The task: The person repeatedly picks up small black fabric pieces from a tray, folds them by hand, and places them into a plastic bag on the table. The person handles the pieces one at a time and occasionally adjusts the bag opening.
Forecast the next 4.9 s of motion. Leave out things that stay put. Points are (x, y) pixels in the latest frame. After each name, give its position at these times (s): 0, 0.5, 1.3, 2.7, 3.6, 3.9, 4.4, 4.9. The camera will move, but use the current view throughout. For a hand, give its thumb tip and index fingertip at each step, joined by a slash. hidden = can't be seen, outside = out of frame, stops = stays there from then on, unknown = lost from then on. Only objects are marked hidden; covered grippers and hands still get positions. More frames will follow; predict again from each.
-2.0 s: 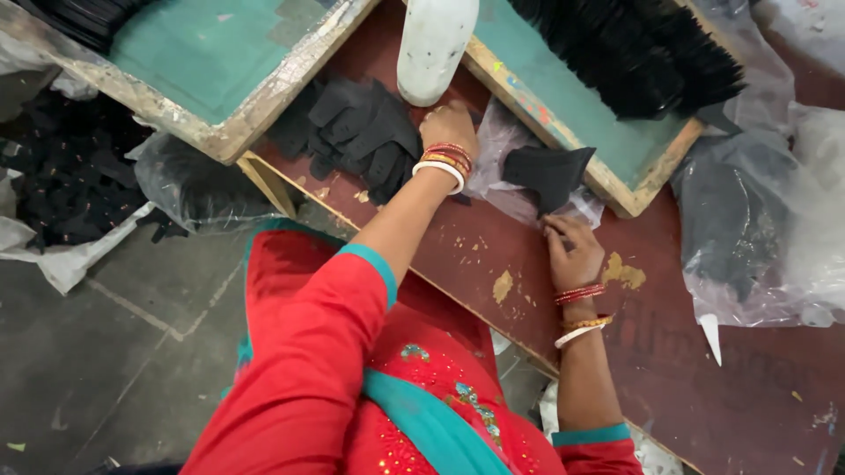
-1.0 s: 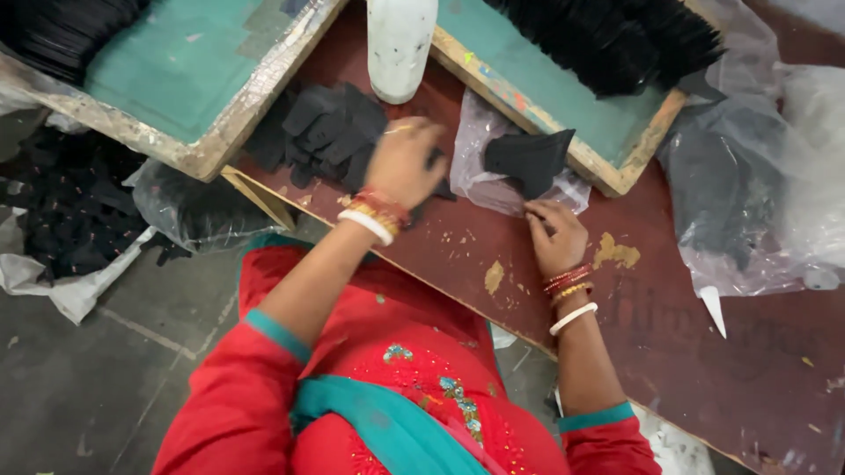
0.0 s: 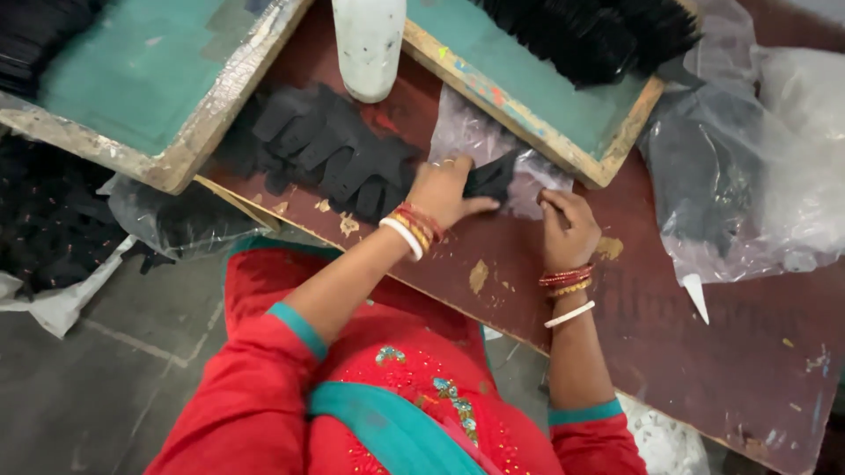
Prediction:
white plastic bottle: (368, 45) (368, 45) (368, 45) (368, 45) (410, 70) (401, 73) (427, 48) (421, 95)
stack of black fabric pieces: (490, 178) (469, 202) (464, 202) (444, 205) stops
small round dabbing sponge: hidden hidden hidden hidden (538, 151) (527, 133) (520, 154) (494, 85)
left hand: (496, 210)/(470, 165) (464, 265)/(455, 226) (456, 267)/(453, 244) (442, 230)/(432, 208) (445, 100)/(443, 15) (440, 112)/(484, 66) (479, 117)/(524, 89) (446, 115)/(449, 54)
right hand: (548, 202)/(549, 192) (531, 234)/(530, 223) (489, 273)/(481, 260) (532, 231)/(531, 222) (541, 161)/(544, 146) (537, 141)/(541, 127) (531, 155)/(531, 141) (508, 79)/(512, 66)

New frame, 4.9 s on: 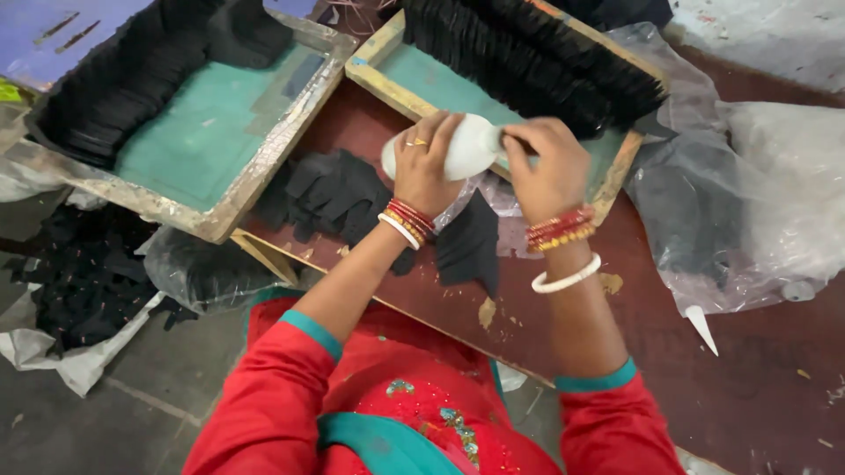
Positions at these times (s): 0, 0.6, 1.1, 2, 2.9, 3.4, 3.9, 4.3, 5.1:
white plastic bottle: (446, 148) (409, 89) (411, 146) stops
small round dabbing sponge: (504, 137) (519, 204) (535, 265) hidden (528, 283) (531, 290) (534, 297) (529, 298) (522, 282)
black fabric piece: hidden hidden hidden (487, 289) (395, 230) hidden hidden hidden hidden
black fabric piece: hidden hidden hidden hidden hidden (490, 283) (436, 254) hidden hidden
left hand: (462, 164)/(465, 114) (432, 124)/(380, 66) (465, 290)/(461, 265) (472, 297)/(474, 277) (467, 280)/(453, 256) (479, 297)/(473, 282) (453, 278)/(446, 261) (456, 264)/(443, 256) (481, 296)/(474, 278)
right hand: (517, 133)/(520, 122) (537, 204)/(526, 196) (550, 266)/(536, 259) (500, 283)/(494, 272) (542, 286)/(533, 278) (505, 283)/(498, 270) (540, 303)/(533, 293) (546, 299)/(530, 293) (539, 289)/(531, 278)

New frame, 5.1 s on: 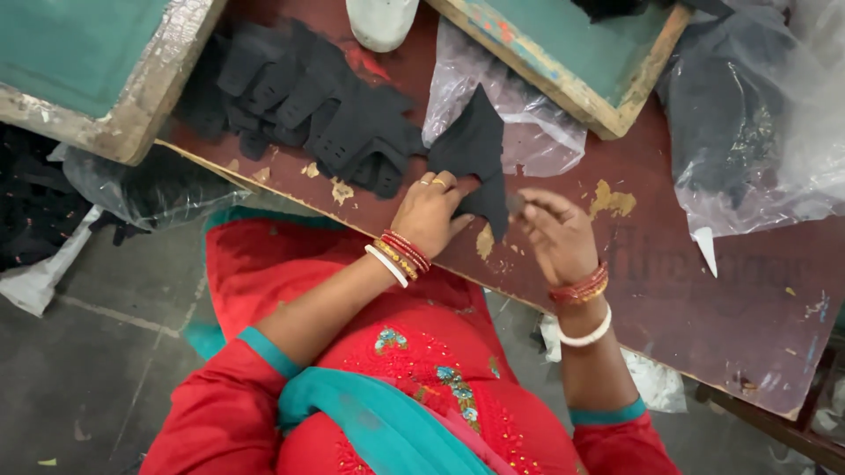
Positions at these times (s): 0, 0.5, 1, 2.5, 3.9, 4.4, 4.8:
black fabric piece: (486, 202) (474, 200) (367, 150) hidden hidden hidden hidden
left hand: (468, 219)/(459, 199) (466, 217)/(456, 203) (383, 153)/(373, 131) (385, 157)/(368, 134) (426, 177)/(397, 153) (468, 215)/(462, 195) (462, 212)/(458, 199)
right hand: (535, 211)/(526, 198) (488, 202)/(482, 189) (534, 221)/(527, 207) (529, 216)/(524, 203) (530, 193)/(529, 181) (503, 202)/(496, 190) (506, 221)/(498, 209)

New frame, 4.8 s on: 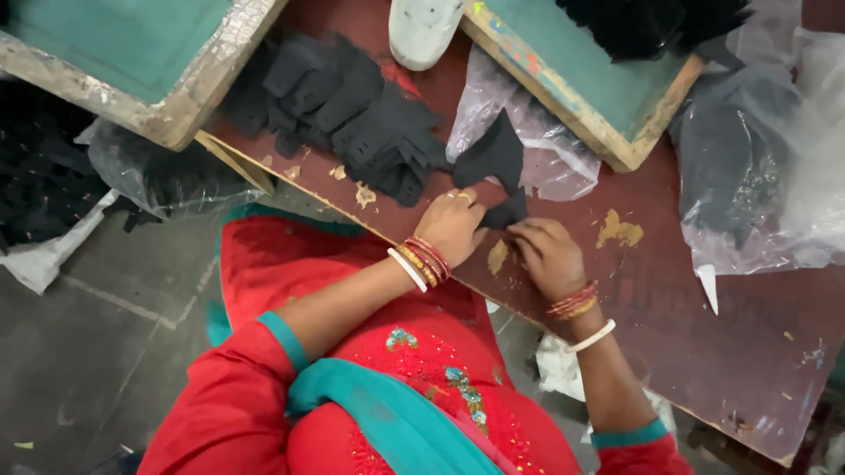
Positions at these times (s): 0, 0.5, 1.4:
stack of black fabric pieces: (491, 154) (491, 154) (507, 183)
black fabric piece: (506, 212) (397, 146) (378, 113)
left hand: (480, 228)/(478, 216) (417, 154)/(408, 138) (480, 229)/(480, 200)
right hand: (523, 242)/(516, 229) (553, 224)/(552, 212) (506, 222)/(500, 207)

